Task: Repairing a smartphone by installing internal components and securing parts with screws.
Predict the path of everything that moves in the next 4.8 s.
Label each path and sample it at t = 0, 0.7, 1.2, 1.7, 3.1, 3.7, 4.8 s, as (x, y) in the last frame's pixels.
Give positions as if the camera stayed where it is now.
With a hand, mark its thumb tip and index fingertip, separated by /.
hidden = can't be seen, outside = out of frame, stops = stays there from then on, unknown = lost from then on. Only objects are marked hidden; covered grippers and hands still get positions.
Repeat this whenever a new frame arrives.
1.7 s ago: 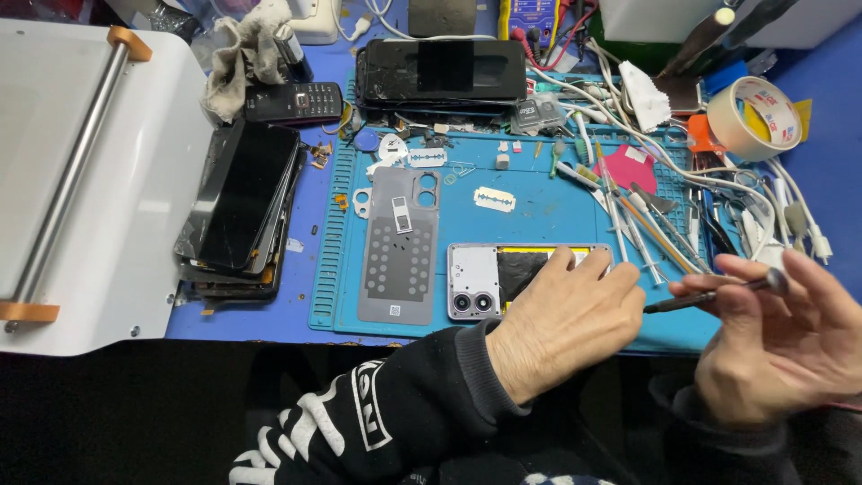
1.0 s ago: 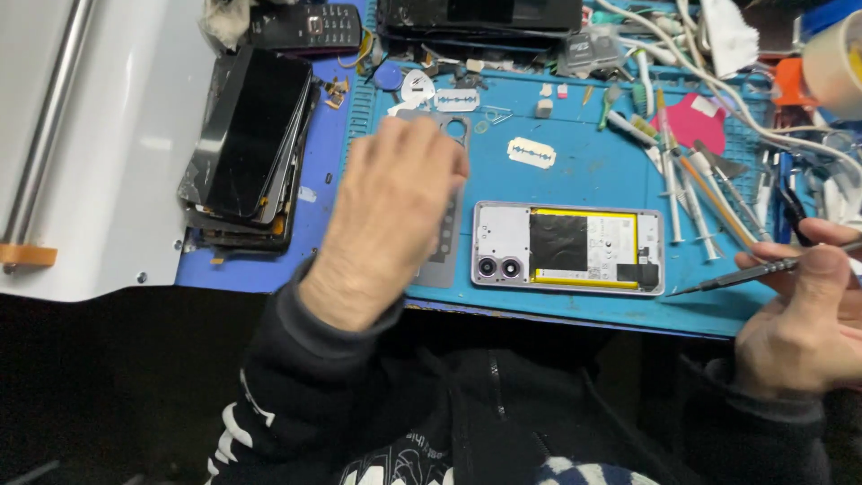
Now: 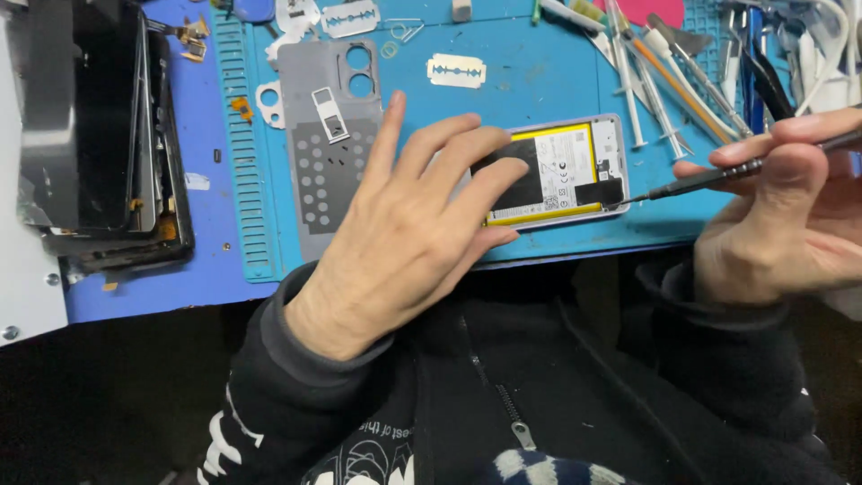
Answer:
opened smartphone with yellow-edged battery: (532, 175) (537, 175) (485, 161) stops
slim dark precision screwdriver: (741, 170) (724, 195) (652, 145) (671, 175) (673, 164) (721, 141) (719, 140)
left hand: (504, 231)/(513, 166) (537, 235)/(552, 178) (647, 191)/(651, 155) (566, 200)/(583, 183) (578, 186)/(572, 179) (587, 194)/(572, 191) (275, 84)/(268, 86)
right hand: (799, 159)/(783, 147) (756, 178)/(787, 151) (670, 137)/(709, 113) (694, 157)/(733, 114) (707, 154)/(742, 107) (779, 120)/(842, 88) (774, 128)/(774, 109)

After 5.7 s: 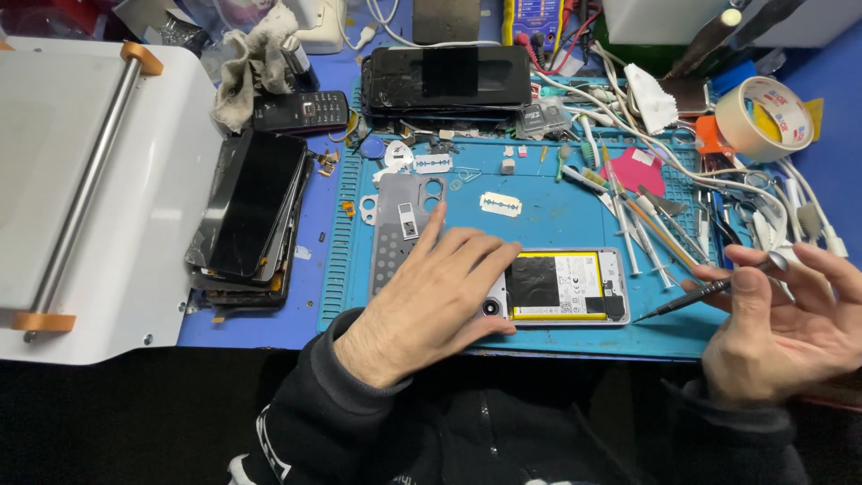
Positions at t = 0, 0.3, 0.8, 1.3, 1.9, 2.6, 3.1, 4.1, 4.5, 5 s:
opened smartphone with yellow-edged battery: (547, 287) (548, 287) (559, 304) (558, 304) (556, 306) (557, 308) (556, 307) (556, 309) (556, 310) (576, 320)
slim dark precision screwdriver: (710, 290) (709, 290) (714, 291) (712, 291) (710, 293) (712, 293) (712, 292) (712, 294) (711, 295) (765, 328)
left hand: (511, 335)/(514, 247) (512, 334)/(515, 251) (513, 340)/(527, 274) (501, 338)/(520, 278) (515, 341)/(528, 272) (496, 338)/(517, 269) (487, 340)/(514, 270) (488, 341)/(513, 270) (489, 341)/(512, 273) (510, 363)/(500, 290)
right hand: (748, 265)/(801, 254) (744, 268)/(798, 252) (750, 267)/(799, 252) (748, 266)/(798, 252) (745, 270)/(797, 256) (746, 265)/(798, 255) (745, 269)/(797, 256) (748, 268)/(799, 257) (744, 269)/(795, 256) (831, 340)/(792, 320)

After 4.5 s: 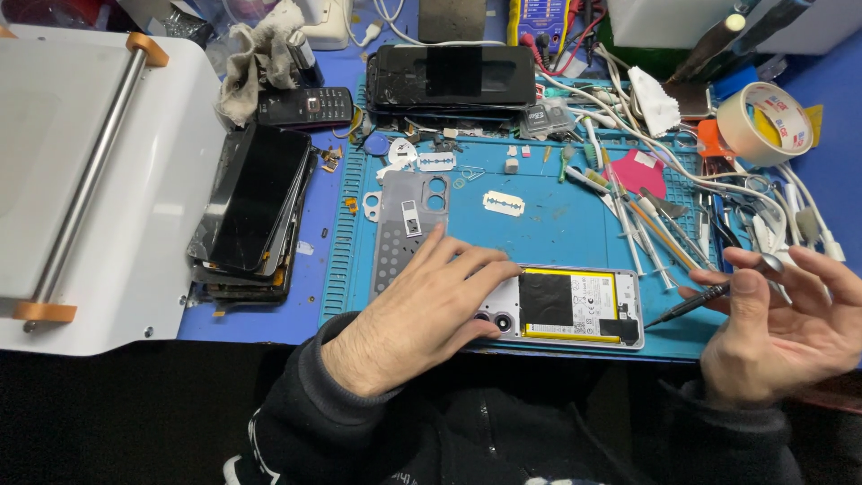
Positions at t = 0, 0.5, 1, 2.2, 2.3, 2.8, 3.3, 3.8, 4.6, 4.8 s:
opened smartphone with yellow-edged battery: (559, 306) (578, 316) (573, 318) (553, 309) (551, 313) (550, 314) (552, 319) (550, 311) (553, 311) (574, 314)
slim dark precision screwdriver: (713, 294) (766, 328) (632, 310) (554, 286) (562, 279) (561, 290) (552, 296) (562, 291) (580, 293) (664, 296)
left hand: (491, 336)/(515, 268) (511, 358)/(503, 285) (522, 371)/(496, 292) (569, 298)/(547, 273) (564, 318)/(535, 280) (563, 316)/(538, 299) (510, 315)/(535, 295) (513, 311)/(529, 295) (523, 307)/(524, 301) (523, 311)/(520, 310)
right hand: (746, 268)/(798, 256) (829, 340)/(791, 320) (636, 307)/(666, 286) (563, 278)/(572, 261) (560, 288)/(581, 261) (569, 302)/(600, 283) (563, 293)/(558, 258) (577, 300)/(579, 269) (593, 292)/(626, 261) (677, 286)/(751, 255)

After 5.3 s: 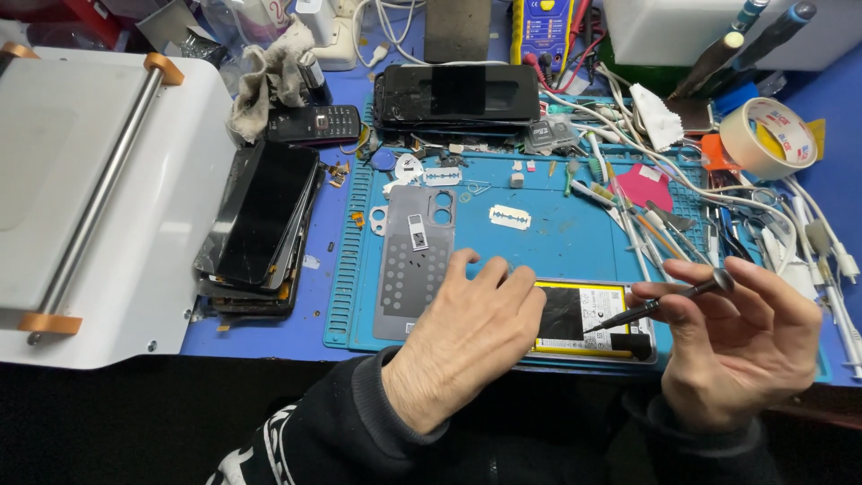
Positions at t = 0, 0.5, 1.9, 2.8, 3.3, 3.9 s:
opened smartphone with yellow-edged battery: (570, 321) (570, 321) (568, 308) (562, 320) (558, 317) (553, 327)
thick screwdriver with cream cap and orange collar: (703, 70) (703, 70) hidden (692, 64) (602, 229) (551, 295)
left hand: (519, 316)/(513, 315) (516, 315)/(516, 316) (503, 341)/(525, 309) (507, 357)/(522, 323) (501, 346)/(513, 319) (499, 344)/(505, 332)
right hand: (676, 289)/(739, 267) (674, 291)/(739, 270) (731, 126)/(763, 100) (692, 75)/(717, 56) (672, 223)/(675, 216) (616, 317)/(632, 312)

